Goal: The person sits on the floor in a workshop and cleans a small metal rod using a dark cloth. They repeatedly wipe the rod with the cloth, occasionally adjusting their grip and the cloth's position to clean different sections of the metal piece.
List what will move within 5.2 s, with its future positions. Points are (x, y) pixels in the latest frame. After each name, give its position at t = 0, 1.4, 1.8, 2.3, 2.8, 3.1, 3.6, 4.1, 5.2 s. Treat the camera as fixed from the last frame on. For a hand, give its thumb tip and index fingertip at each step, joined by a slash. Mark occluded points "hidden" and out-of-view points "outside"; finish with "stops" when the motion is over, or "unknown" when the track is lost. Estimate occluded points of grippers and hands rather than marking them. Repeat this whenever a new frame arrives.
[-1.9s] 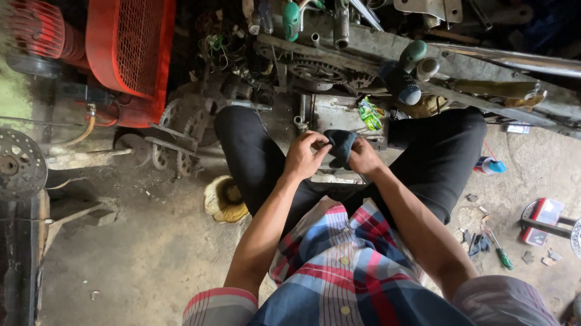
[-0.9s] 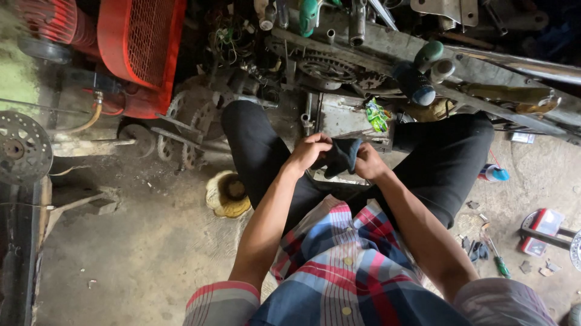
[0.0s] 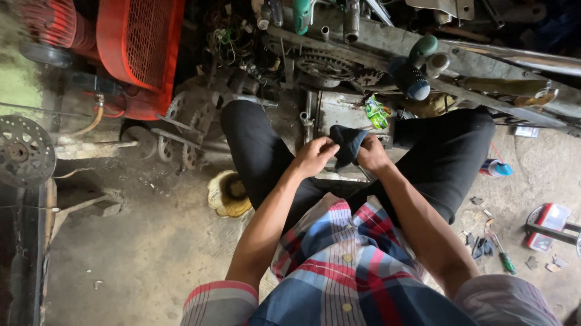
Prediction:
dark cloth: (347, 144) (342, 136) (344, 147) (344, 152) (347, 144) (340, 154) (346, 145) (344, 145) (351, 133)
left hand: (338, 148)/(335, 149) (328, 142)/(331, 148) (335, 145)/(333, 145) (334, 140)/(334, 135) (334, 143)/(334, 137) (331, 136)/(330, 132) (325, 131)/(324, 130) (318, 125)/(320, 129) (334, 137)/(330, 133)
right hand: (346, 143)/(339, 136) (340, 144)/(340, 137) (344, 140)/(339, 145) (354, 140)/(343, 141) (346, 136)/(337, 135) (351, 140)/(340, 139) (348, 137)/(337, 135) (347, 138)/(337, 138) (354, 129)/(348, 131)

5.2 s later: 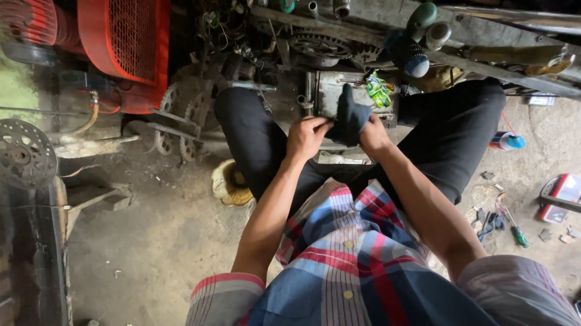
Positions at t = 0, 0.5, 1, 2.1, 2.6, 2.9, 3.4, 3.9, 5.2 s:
dark cloth: (350, 118) (344, 136) (347, 125) (340, 102) (340, 106) (337, 112) (341, 109) (337, 110) (337, 105)
left hand: (331, 124)/(327, 119) (332, 129)/(332, 126) (335, 128)/(333, 128) (340, 116)/(331, 115) (329, 115)/(334, 121) (314, 113)/(317, 123) (321, 100)/(322, 111) (318, 101)/(315, 112) (323, 114)/(318, 112)
right hand: (352, 113)/(346, 115) (355, 116)/(338, 117) (344, 122)/(336, 123) (341, 112)/(338, 112) (340, 101)/(334, 106) (337, 106)/(331, 108) (339, 109)/(330, 103) (335, 116)/(330, 114) (338, 103)/(330, 101)

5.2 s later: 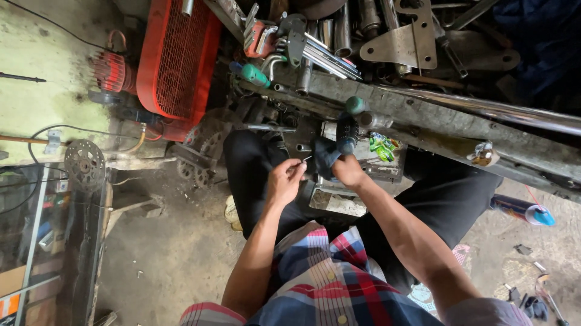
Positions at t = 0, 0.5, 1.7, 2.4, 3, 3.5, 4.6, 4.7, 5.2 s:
left hand: (305, 166)/(302, 163) (307, 164)/(304, 163) (309, 162)/(307, 161) (318, 168)/(316, 164) (309, 166)/(309, 163) (301, 159)/(302, 161) (281, 147)/(281, 144) (290, 149)/(288, 147) (311, 156)/(308, 151)
right hand: (325, 156)/(319, 152) (319, 163)/(318, 160) (324, 165)/(319, 157) (327, 151)/(324, 147) (333, 153)/(329, 144) (318, 166)/(313, 162) (324, 156)/(323, 155) (331, 152)/(325, 149) (324, 159)/(319, 154)

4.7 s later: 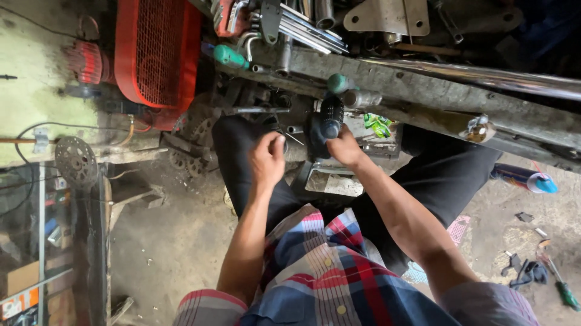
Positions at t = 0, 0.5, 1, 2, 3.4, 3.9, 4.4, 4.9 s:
dark cloth: (316, 138) (313, 138) (315, 148) (310, 144) (306, 146) (309, 152) (318, 153) (370, 176)
left hand: (279, 136)/(277, 133) (301, 141)/(298, 136) (303, 147)/(301, 143) (294, 144)/(294, 139) (297, 158)/(297, 157) (296, 159)/(292, 155) (290, 149)/(288, 147) (283, 146)/(282, 143)
right hand: (323, 135)/(318, 131) (317, 143)/(311, 138) (313, 152)/(306, 147) (310, 150)/(305, 146) (312, 156)/(307, 151) (318, 156)/(309, 152) (320, 157)/(310, 145) (415, 161)/(388, 144)

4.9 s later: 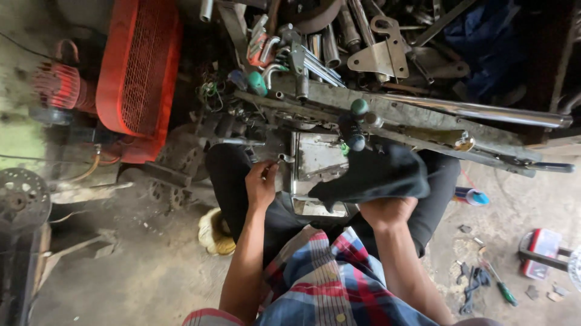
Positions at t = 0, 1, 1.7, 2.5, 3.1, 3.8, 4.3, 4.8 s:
dark cloth: (377, 175) (356, 120) stops
small thin metal rod: hidden (318, 148) (373, 66) (333, 37) (324, 43) (348, 45) (342, 45) (333, 39)
silver hex key set in dark holder: (309, 66) (309, 66) (320, 57) (319, 47) (322, 51) (342, 45) (344, 43) (345, 40)
left hand: (275, 165)/(274, 162) (319, 150)/(319, 143) (340, 77)/(324, 67) (330, 57)/(314, 56) (343, 65)/(330, 64) (354, 66)/(344, 67) (355, 66)/(347, 65) (357, 64)/(346, 62)
right hand: (410, 161)/(386, 150) (320, 159)/(317, 146) (388, 68)/(392, 62) (348, 32)/(352, 24) (339, 40)/(339, 30) (365, 38)/(361, 29) (356, 41)/(352, 33) (342, 42)/(343, 36)

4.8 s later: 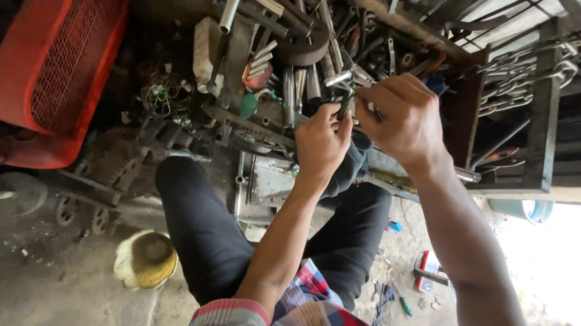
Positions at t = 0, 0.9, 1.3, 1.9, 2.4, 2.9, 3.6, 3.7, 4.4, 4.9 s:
small thin metal rod: (352, 92) hidden hidden hidden hidden (379, 115) (394, 123) (396, 124) (412, 133) (282, 245)
silver hex key set in dark holder: (344, 91) (344, 89) (342, 88) (343, 84) (327, 84) (297, 75) (301, 92) (301, 90) (295, 103) (295, 103)
left hand: (350, 114)/(341, 110) (351, 111)/(341, 106) (347, 108)/(338, 104) (347, 109)/(339, 104) (334, 107)/(322, 106) (315, 99)/(301, 97) (317, 96)/(298, 86) (318, 96)/(298, 88) (293, 177)/(291, 171) (267, 236)/(267, 232)
right hand: (360, 97)/(363, 93) (356, 100)/(362, 97) (355, 105)/(354, 91) (353, 112)/(347, 97) (367, 113)/(374, 87) (380, 125)/(384, 110) (375, 126)/(374, 123) (364, 135)/(373, 124) (402, 188)/(401, 179) (304, 269)/(300, 262)

